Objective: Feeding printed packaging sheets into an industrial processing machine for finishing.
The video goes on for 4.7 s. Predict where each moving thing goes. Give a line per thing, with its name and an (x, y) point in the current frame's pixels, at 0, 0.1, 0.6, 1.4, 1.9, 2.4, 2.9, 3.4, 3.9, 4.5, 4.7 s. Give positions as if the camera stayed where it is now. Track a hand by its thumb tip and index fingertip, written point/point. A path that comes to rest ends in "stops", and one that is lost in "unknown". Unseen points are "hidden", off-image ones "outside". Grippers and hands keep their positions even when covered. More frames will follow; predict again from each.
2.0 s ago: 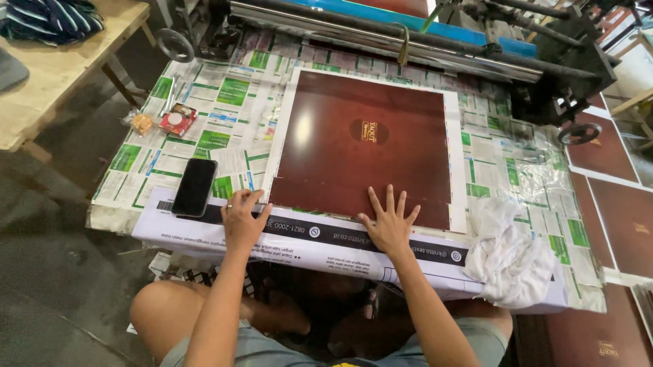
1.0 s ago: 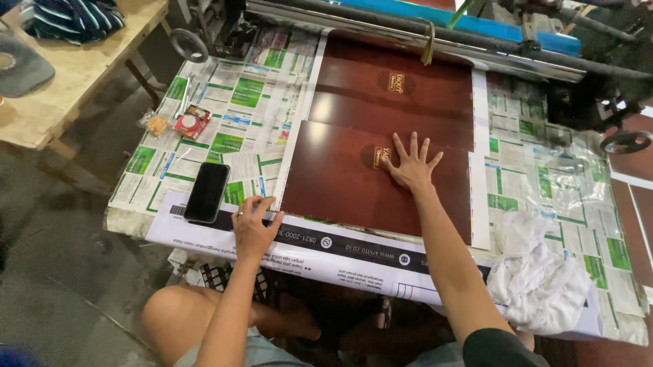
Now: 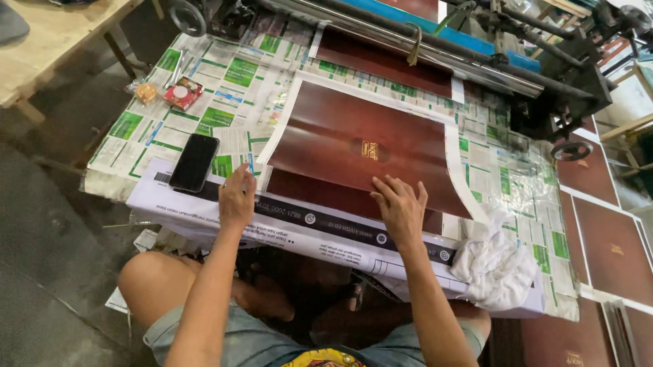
maroon printed sheet with gold logo: (367, 150) (372, 136) (374, 113) (382, 75) (390, 62) (390, 62) hidden hidden hidden hidden hidden
maroon printed sheet with gold logo: (342, 198) (342, 198) (342, 198) (342, 198) (342, 198) (371, 155) (376, 158) (379, 128) (379, 84) (384, 58) (393, 63)
left hand: (254, 177)/(249, 165) (268, 185)/(259, 173) (268, 188)/(260, 174) (267, 190)/(259, 177) (268, 188)/(260, 173) (244, 176)/(246, 168) (239, 173)/(244, 164) (269, 188)/(262, 175) (270, 189)/(263, 176) (284, 200)/(263, 173) (283, 197)/(265, 173)
right hand: (368, 201)/(371, 184) (365, 199)/(372, 183) (356, 194)/(372, 169) (359, 146)/(377, 127) (347, 213)/(362, 179) (365, 205)/(370, 186) (372, 214)/(377, 194) (357, 207)/(371, 183) (367, 154)/(379, 133) (358, 159)/(377, 135) (351, 212)/(368, 177)

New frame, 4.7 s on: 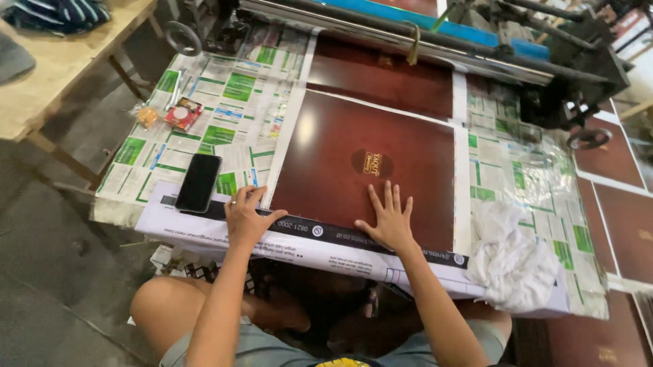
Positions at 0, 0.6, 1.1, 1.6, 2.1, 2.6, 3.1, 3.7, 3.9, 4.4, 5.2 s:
maroon printed sheet with gold logo: (371, 164) (388, 170) (379, 151) (376, 102) (377, 81) (382, 75) (382, 75) hidden hidden hidden hidden
maroon printed sheet with gold logo: hidden (361, 162) (361, 162) (361, 162) (361, 162) (361, 162) (377, 168) (376, 126) (381, 107) (381, 89) (389, 76)
left hand: (285, 214)/(265, 190) (260, 196)/(257, 184) (276, 207)/(261, 193) (274, 208)/(262, 195) (274, 210)/(262, 196) (278, 212)/(261, 193) (246, 195)/(249, 184) (273, 206)/(261, 194) (273, 206)/(261, 194) (272, 209)/(261, 197) (274, 203)/(264, 193)
right hand: (356, 223)/(372, 186) (379, 216)/(383, 198) (362, 231)/(381, 204) (368, 171)/(384, 148) (371, 147)/(388, 126) (348, 230)/(363, 190) (369, 215)/(374, 198) (360, 207)/(373, 181) (362, 183)/(375, 159) (364, 162)/(378, 138) (357, 234)/(363, 202)

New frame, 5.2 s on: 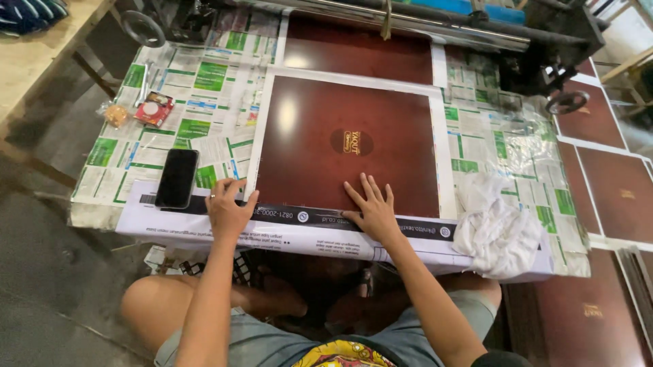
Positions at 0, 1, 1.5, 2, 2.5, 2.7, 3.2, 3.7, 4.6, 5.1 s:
maroon printed sheet with gold logo: (351, 142) (350, 100) (351, 73) (352, 53) (360, 51) (360, 51) hidden hidden hidden hidden
maroon printed sheet with gold logo: hidden (345, 171) (345, 171) (345, 171) (345, 171) (355, 151) (355, 127) (355, 86) (353, 45) (368, 45)
maroon printed sheet with gold logo: hidden hidden hidden hidden hidden hidden (348, 178) (348, 178) (348, 178) (364, 150)
left hand: (256, 193)/(244, 183) (259, 196)/(245, 185) (259, 200)/(246, 188) (257, 199)/(246, 187) (257, 199)/(246, 188) (236, 183)/(242, 178) (261, 196)/(250, 185) (260, 199)/(250, 187) (259, 197)/(249, 186) (248, 186)/(246, 187)
right hand: (343, 216)/(346, 184) (345, 184)/(356, 156) (346, 152)/(358, 126) (344, 132)/(359, 108) (348, 224)/(355, 184) (354, 220)/(358, 186) (352, 212)/(360, 186) (350, 165)/(362, 139) (344, 142)/(360, 115) (354, 219)/(356, 191)

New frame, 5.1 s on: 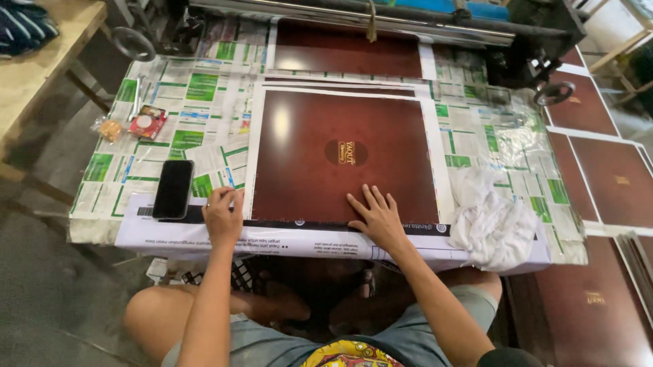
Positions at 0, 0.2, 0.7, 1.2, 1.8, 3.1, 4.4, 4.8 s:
maroon printed sheet with gold logo: (346, 153) (357, 159) (346, 135) (342, 87) (341, 65) (350, 40) hidden hidden
maroon printed sheet with gold logo: hidden hidden (333, 182) (333, 182) (333, 182) (346, 135) (344, 62) (349, 52)
left hand: (241, 195)/(240, 195) (221, 194)/(235, 192) (259, 206)/(243, 194) stops
right hand: (349, 223)/(349, 194) (360, 220)/(360, 196) (347, 217)/(356, 189) (344, 161)/(355, 135) (343, 133)/(354, 111) (355, 204)/(358, 180) (351, 128)/(361, 105) (340, 203)/(347, 163)

